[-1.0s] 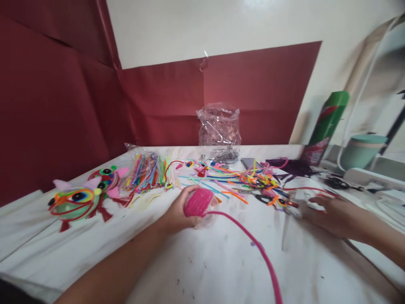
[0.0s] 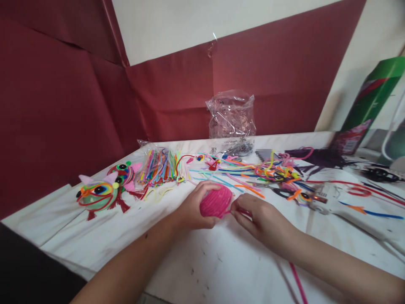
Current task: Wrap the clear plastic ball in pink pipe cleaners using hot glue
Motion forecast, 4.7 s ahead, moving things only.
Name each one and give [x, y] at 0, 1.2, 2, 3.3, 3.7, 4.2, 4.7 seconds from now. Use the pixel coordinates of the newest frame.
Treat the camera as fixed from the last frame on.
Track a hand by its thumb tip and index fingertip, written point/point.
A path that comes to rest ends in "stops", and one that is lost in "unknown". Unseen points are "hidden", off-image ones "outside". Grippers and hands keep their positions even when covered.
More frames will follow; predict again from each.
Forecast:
pink pipe cleaner: [293, 269] [234, 209] [231, 209] [228, 209] [231, 211] stops
left hand: [220, 224]/[221, 189] [221, 222]/[220, 194] [226, 217]/[220, 195] [222, 219]/[218, 191] [221, 227]/[216, 185] [219, 236]/[212, 183] [223, 230]/[215, 187]

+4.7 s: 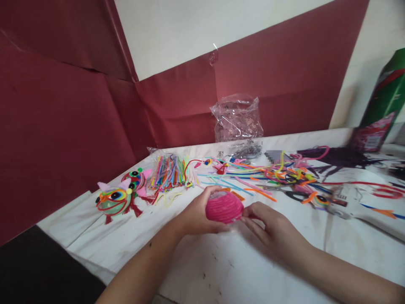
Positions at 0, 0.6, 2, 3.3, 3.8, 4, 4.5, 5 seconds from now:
clear plastic ball half wrapped in pink: [225, 209] [224, 210] [209, 194] [224, 203] [224, 202] [224, 200] [227, 198] [230, 198]
pink pipe cleaner: [242, 215] [242, 220] [214, 165] [278, 237] [243, 220] [256, 218] [255, 206] [254, 208]
left hand: [233, 234]/[223, 190] [229, 244]/[219, 183] [202, 188]/[203, 179] [226, 222]/[217, 182] [224, 224]/[221, 187] [229, 219]/[219, 184] [229, 218]/[219, 183] [233, 213]/[213, 180]
right hand: [245, 216]/[246, 223] [243, 220]/[244, 228] [267, 179]/[255, 188] [244, 208]/[243, 211] [245, 213]/[245, 221] [242, 213]/[244, 217] [246, 207]/[248, 211] [242, 208]/[239, 195]

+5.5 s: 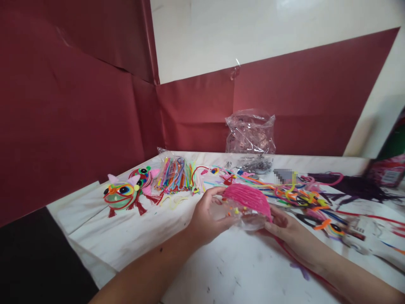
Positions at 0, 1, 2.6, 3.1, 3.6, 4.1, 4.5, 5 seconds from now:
clear plastic ball half wrapped in pink: [246, 207] [239, 216] [225, 223] [218, 214] [216, 199] [216, 194] [233, 203] [235, 205]
pink pipe cleaner: [282, 245] [268, 233] [154, 200] [183, 156] [200, 155] [199, 159] [210, 163] [214, 163]
left hand: [236, 218]/[225, 190] [246, 235]/[234, 200] [202, 213]/[214, 219] [201, 202]/[220, 208] [200, 183]/[220, 188] [202, 184]/[216, 187] [215, 188]/[235, 197] [219, 193]/[234, 199]
right hand: [261, 219]/[248, 199] [256, 232]/[253, 208] [258, 239]/[253, 229] [265, 229]/[255, 222] [258, 235]/[252, 227] [256, 237]/[247, 223] [257, 231]/[247, 207] [255, 226]/[248, 209]

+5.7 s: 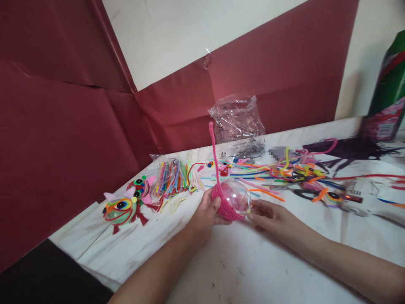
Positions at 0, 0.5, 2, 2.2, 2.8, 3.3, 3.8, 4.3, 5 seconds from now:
clear plastic ball half wrapped in pink: [231, 201] [231, 206] [237, 214] [237, 213] [237, 215] [237, 214] [237, 214] stops
pink pipe cleaner: [215, 156] [257, 168] [336, 224] [339, 221] [318, 208] [311, 208] [309, 209] [300, 206] [300, 203]
left hand: [221, 195]/[221, 189] [237, 219]/[218, 187] [251, 236]/[240, 199] [250, 233]/[240, 201] [249, 234]/[238, 200] [250, 227]/[237, 203] [249, 226]/[235, 199] [249, 231]/[238, 203] [252, 232]/[241, 200]
right hand: [245, 212]/[240, 208] [243, 217]/[240, 212] [249, 214]/[251, 219] [249, 214]/[251, 220] [250, 211]/[254, 213] [250, 211]/[251, 214] [248, 213]/[248, 216] [246, 216]/[251, 221] [246, 212]/[257, 222]

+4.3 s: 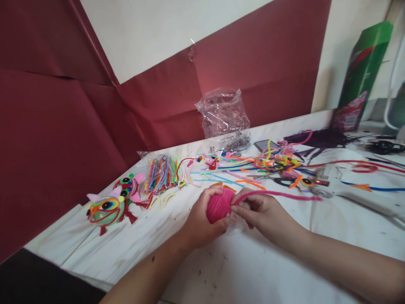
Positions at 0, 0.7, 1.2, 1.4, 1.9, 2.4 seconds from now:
pink pipe cleaner: [275, 193] [275, 191] [280, 222] [280, 224] [258, 185] [261, 198]
left hand: [232, 221]/[222, 195] [233, 221]/[224, 192] [227, 215]/[219, 193] [226, 218]/[220, 192] [227, 219]/[223, 194] [221, 206]/[218, 188]
right hand: [229, 206]/[233, 211] [229, 203]/[239, 211] [232, 211]/[236, 213] [232, 210]/[235, 214] [251, 174]/[248, 175] [358, 146]/[367, 154]

